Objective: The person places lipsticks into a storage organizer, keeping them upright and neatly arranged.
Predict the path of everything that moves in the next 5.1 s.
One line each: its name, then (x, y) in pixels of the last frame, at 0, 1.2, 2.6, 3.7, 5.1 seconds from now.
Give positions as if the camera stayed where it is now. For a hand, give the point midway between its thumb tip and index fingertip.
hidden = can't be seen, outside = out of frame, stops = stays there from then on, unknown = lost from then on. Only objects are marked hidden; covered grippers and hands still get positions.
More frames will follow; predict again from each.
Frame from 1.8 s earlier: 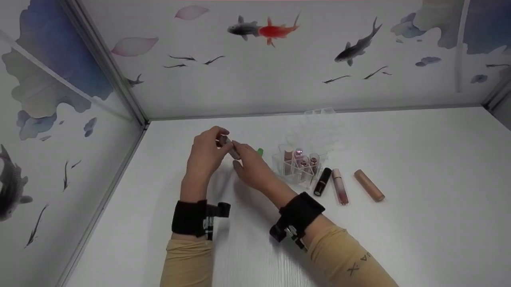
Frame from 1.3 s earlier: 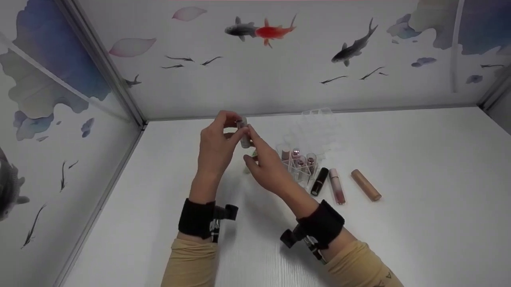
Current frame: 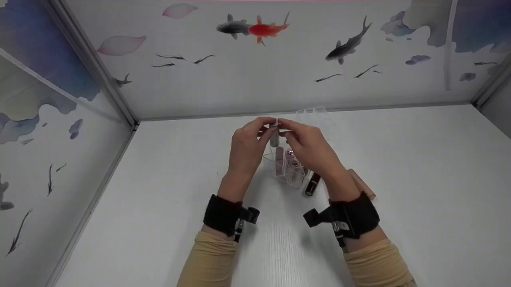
silver-gray lipstick: (275, 136) (276, 141) (275, 146) stops
left hand: (279, 126) (281, 134) (279, 141) (278, 143) (269, 142)
right hand: (286, 127) (285, 134) (283, 147) (279, 150) (281, 144)

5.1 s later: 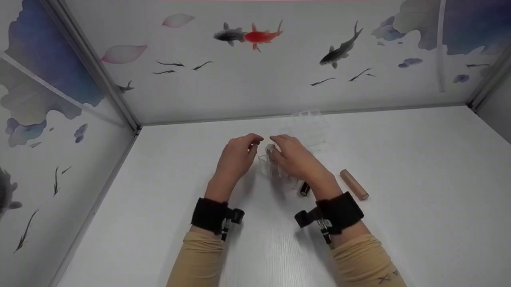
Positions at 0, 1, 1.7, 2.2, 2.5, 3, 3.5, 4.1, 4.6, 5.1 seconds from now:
green lip balm tube: hidden (241, 164) (237, 179) (237, 166) (240, 150) (264, 136) (282, 132) (282, 138) (281, 143) (280, 149)
left hand: (263, 144) (243, 167) (238, 185) (240, 165) (246, 142) (267, 127) (280, 130) (281, 138) (281, 142) (280, 147)
right hand: (275, 145) (247, 164) (250, 182) (242, 172) (243, 153) (267, 134) (287, 126) (288, 130) (289, 134) (289, 143)

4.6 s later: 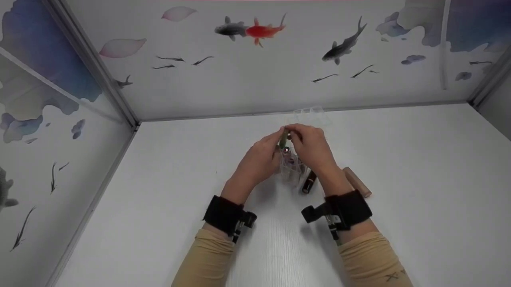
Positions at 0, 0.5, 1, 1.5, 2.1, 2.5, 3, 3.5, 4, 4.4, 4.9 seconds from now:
left hand: (284, 139) (283, 144) (283, 148) (285, 147) (284, 147) (284, 146) (293, 143) (313, 166) (316, 186) (310, 189) (312, 195)
right hand: (292, 131) (291, 140) (290, 143) (290, 144) (290, 144) (291, 144) (307, 144) (321, 165) (319, 169) (317, 173) (318, 177)

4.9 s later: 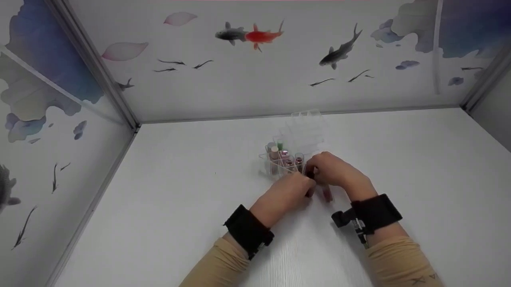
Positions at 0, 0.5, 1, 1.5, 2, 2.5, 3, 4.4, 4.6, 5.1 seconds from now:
black lipstick: (310, 180) (309, 175) (304, 153) (299, 139) (298, 138) (296, 144) (295, 147) stops
left hand: (309, 195) (312, 189) (304, 163) (299, 143) (299, 137) (296, 142) (295, 148) (298, 155) stops
right hand: (315, 178) (314, 172) (313, 147) (310, 132) (306, 132) (304, 136) (302, 141) (303, 149) stops

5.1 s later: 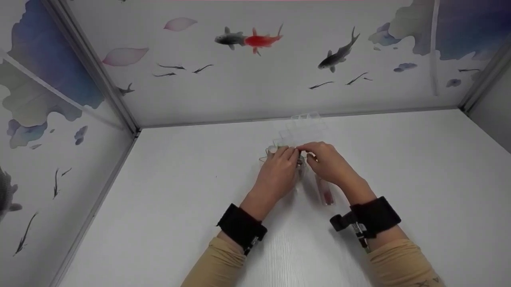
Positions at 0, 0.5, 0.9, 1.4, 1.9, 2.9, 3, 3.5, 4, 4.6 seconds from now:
pink gradient lip gloss: (327, 191) (327, 191) (327, 191) (327, 191) (326, 185) (320, 168) (319, 164) (313, 158) (312, 151) (312, 141)
left hand: (300, 158) (300, 158) (302, 160) (320, 179) (332, 203) (320, 183) (318, 177) (311, 164) (311, 158) (309, 146)
right hand: (306, 152) (306, 153) (314, 152) (325, 171) (328, 174) (324, 169) (323, 164) (322, 154) (322, 146) (322, 133)

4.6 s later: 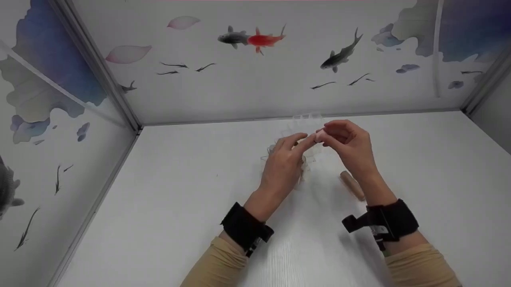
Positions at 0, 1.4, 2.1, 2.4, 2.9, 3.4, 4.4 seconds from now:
pink gradient lip gloss: (315, 140) (308, 148) (308, 151) (309, 151) (309, 150) (308, 152) (307, 156)
left hand: (312, 146) (307, 155) (311, 158) (311, 159) (312, 158) (312, 158) (344, 194)
right hand: (324, 133) (313, 144) (313, 148) (313, 148) (314, 150) (319, 150) (350, 171)

